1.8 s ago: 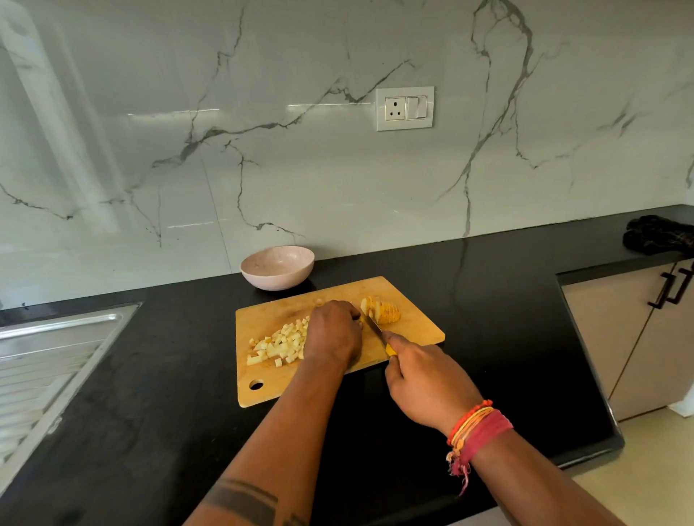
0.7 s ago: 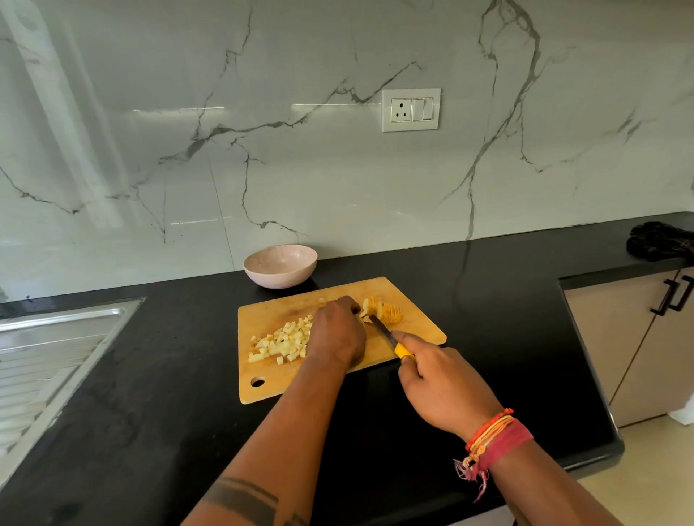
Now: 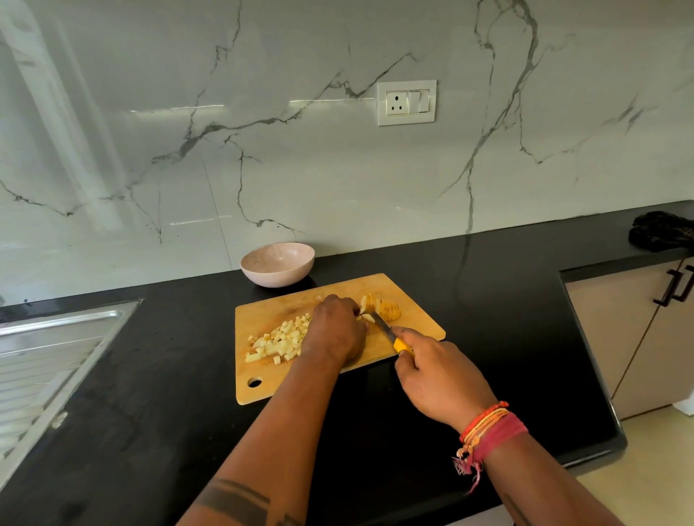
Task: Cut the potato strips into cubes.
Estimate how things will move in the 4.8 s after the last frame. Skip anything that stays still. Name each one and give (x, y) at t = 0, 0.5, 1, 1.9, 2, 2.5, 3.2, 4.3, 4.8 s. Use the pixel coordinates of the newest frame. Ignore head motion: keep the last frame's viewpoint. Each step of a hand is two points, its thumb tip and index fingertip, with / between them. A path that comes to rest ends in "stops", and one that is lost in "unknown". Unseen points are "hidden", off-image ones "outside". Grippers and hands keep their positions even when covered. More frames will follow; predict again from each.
yellow-handled knife: (390, 335) (377, 336) (376, 345) (380, 349) (388, 339) (345, 336) (383, 328) (364, 337) (370, 345)
first bunch of potato strips: (365, 317) (358, 318) (358, 320) (358, 322) (359, 324) (333, 350) hidden hidden hidden
left hand: (358, 317)/(357, 302) (349, 312)/(351, 307) (348, 315)/(352, 311) (342, 314)/(346, 304) (342, 314)/(349, 300) (324, 295)/(337, 288) (356, 310)/(357, 304) (344, 312)/(338, 311) (339, 309)/(333, 309)
right hand: (398, 347)/(384, 319) (382, 346)/(368, 319) (382, 366)/(371, 332) (390, 364)/(375, 331) (396, 356)/(382, 324) (347, 350)/(341, 333) (384, 338)/(380, 310) (365, 350)/(360, 319) (376, 356)/(365, 328)

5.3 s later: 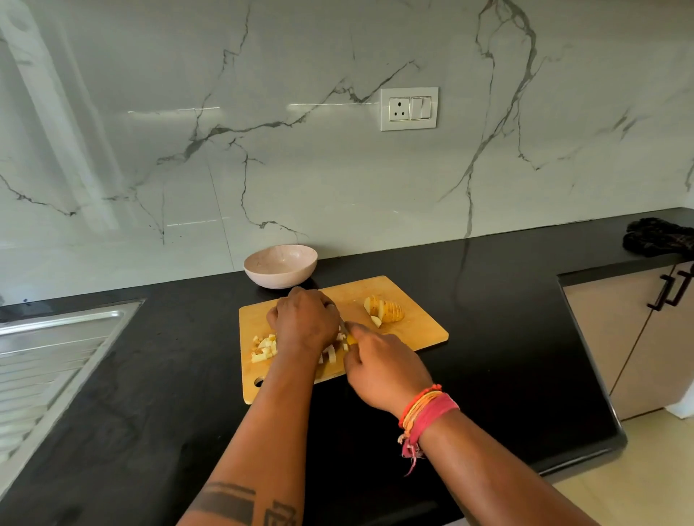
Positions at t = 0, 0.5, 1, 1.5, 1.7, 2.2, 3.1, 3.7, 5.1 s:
yellow-handled knife: (347, 334) (395, 329) (384, 336) (378, 336) (378, 338) (379, 347) (375, 344) hidden (390, 306)
small potato piece: (376, 320) (380, 316) (363, 323) (363, 323) (362, 324) (361, 325) (360, 331) hidden hidden
left hand: (324, 302)/(328, 305) (384, 314)/(378, 306) (355, 316)/(360, 310) (356, 315)/(355, 311) (353, 316)/(355, 312) (355, 315)/(352, 315) (346, 312)/(340, 309) (312, 302)/(319, 298) (369, 308)/(370, 288)
right hand: (351, 343)/(343, 320) (397, 339)/(392, 314) (388, 345)/(382, 321) (382, 349)/(376, 321) (381, 348)/(374, 320) (382, 362)/(376, 328) (382, 363)/(374, 327) (325, 349)/(329, 335) (391, 314)/(388, 293)

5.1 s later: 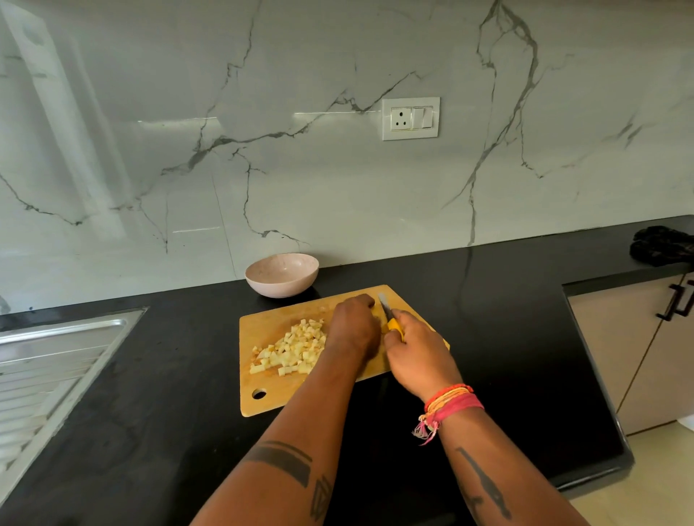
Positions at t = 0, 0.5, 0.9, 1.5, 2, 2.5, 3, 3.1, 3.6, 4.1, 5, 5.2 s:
yellow-handled knife: (390, 317) (386, 323) (383, 325) (375, 341) (375, 348) (368, 349) (359, 345) (362, 348) (376, 368) (360, 351) (389, 351) (386, 353)
potato slice cut into strips: hidden hidden (367, 311) (363, 326) (359, 339) (358, 337) (355, 335) (357, 337) (358, 338) (359, 336) (364, 335) (365, 339)
left hand: (370, 318)/(371, 297) (372, 316)/(367, 304) (359, 320)/(356, 300) (359, 331)/(345, 328) (362, 336)/(347, 326) (353, 337)/(352, 325) (344, 332)/(349, 330) (348, 331)/(348, 329) (353, 333)/(348, 326) (343, 335)/(348, 332) (368, 337)/(350, 328) (351, 336)/(356, 317)
right hand: (391, 325)/(388, 303) (387, 330)/(385, 307) (383, 331)/(384, 309) (376, 349)/(375, 326) (374, 358)/(373, 332) (368, 363)/(366, 335) (359, 359)/(359, 352) (361, 367)/(359, 353) (381, 389)/(372, 349) (361, 365)/(358, 354) (390, 363)/(383, 336) (385, 363)/(382, 336)

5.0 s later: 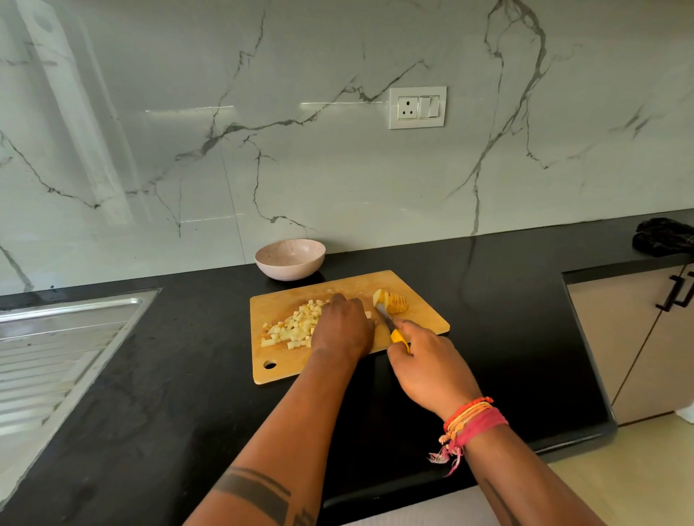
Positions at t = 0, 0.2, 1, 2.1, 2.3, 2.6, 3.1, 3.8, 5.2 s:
yellow-handled knife: (391, 328) (389, 329) (379, 332) (379, 341) (377, 333) (363, 326) (375, 334) (364, 337) (397, 298)
left hand: (372, 316)/(355, 308) (356, 316)/(361, 298) (359, 316)/(359, 303) (355, 313)/(356, 303) (352, 315)/(352, 303) (347, 313)/(352, 309) (345, 312)/(347, 301) (343, 310)/(343, 308) (380, 306)/(387, 280)
right hand: (392, 338)/(386, 314) (387, 337)/(385, 314) (378, 342)/(374, 321) (384, 358)/(375, 326) (378, 349)/(371, 315) (364, 339)/(358, 324) (377, 352)/(369, 318) (368, 356)/(356, 340) (397, 306)/(393, 288)

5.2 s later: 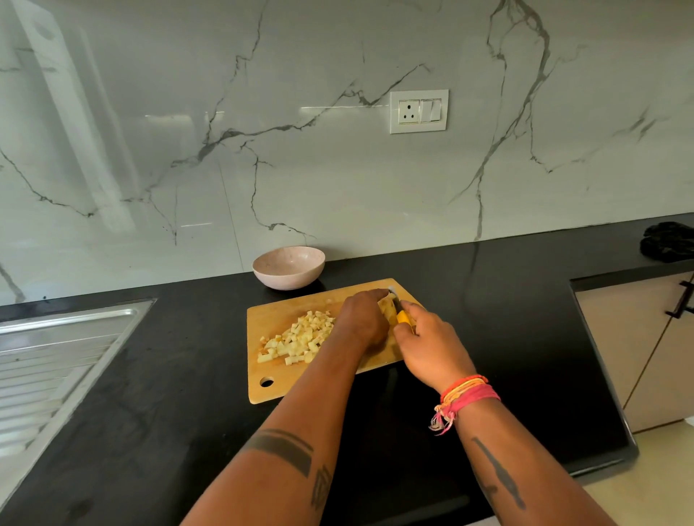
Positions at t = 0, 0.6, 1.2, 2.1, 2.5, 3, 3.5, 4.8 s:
yellow-handled knife: (399, 310) (384, 328) (379, 334) (374, 336) (365, 327) (362, 323) (378, 350) (378, 339)
left hand: (381, 318)/(388, 290) (366, 323)/(357, 305) (362, 315)/(364, 310) (358, 322)/(358, 311) (355, 321)/(360, 319) (350, 319)/(356, 319) (356, 322)/(356, 315) (350, 323)/(351, 306)
right hand: (399, 319)/(395, 299) (383, 334)/(382, 308) (376, 342)/(373, 316) (371, 346)/(369, 318) (362, 348)/(364, 320) (361, 342)/(359, 335) (378, 369)/(373, 332) (380, 351)/(372, 321)

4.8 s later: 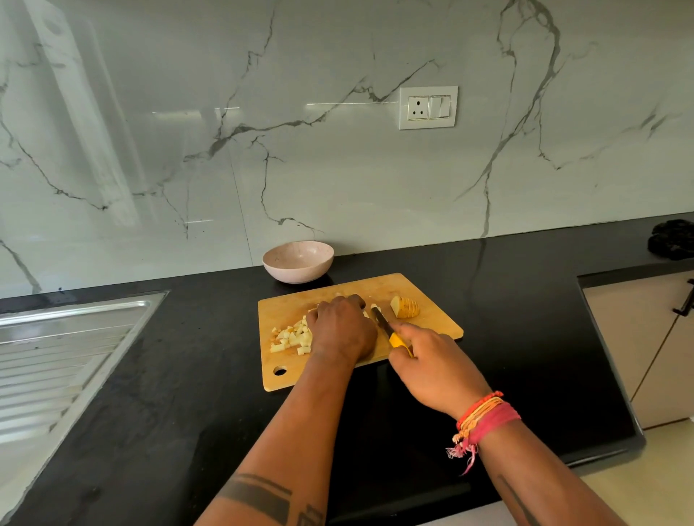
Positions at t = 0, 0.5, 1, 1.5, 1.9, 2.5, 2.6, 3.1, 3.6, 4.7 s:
left hand: (361, 315)/(361, 300) (367, 323)/(375, 308) (384, 319)/(365, 304) (364, 311)/(365, 297) (378, 319)/(365, 307) (364, 320)/(370, 303) (364, 319)/(370, 302) (366, 319)/(364, 302) (350, 318)/(343, 313) (365, 314)/(350, 307)
right hand: (391, 342)/(383, 313) (387, 353)/(376, 332) (399, 326)/(396, 306) (407, 334)/(398, 308) (403, 339)/(394, 315) (406, 340)/(396, 316) (405, 338)/(396, 315) (397, 341)/(390, 319) stops

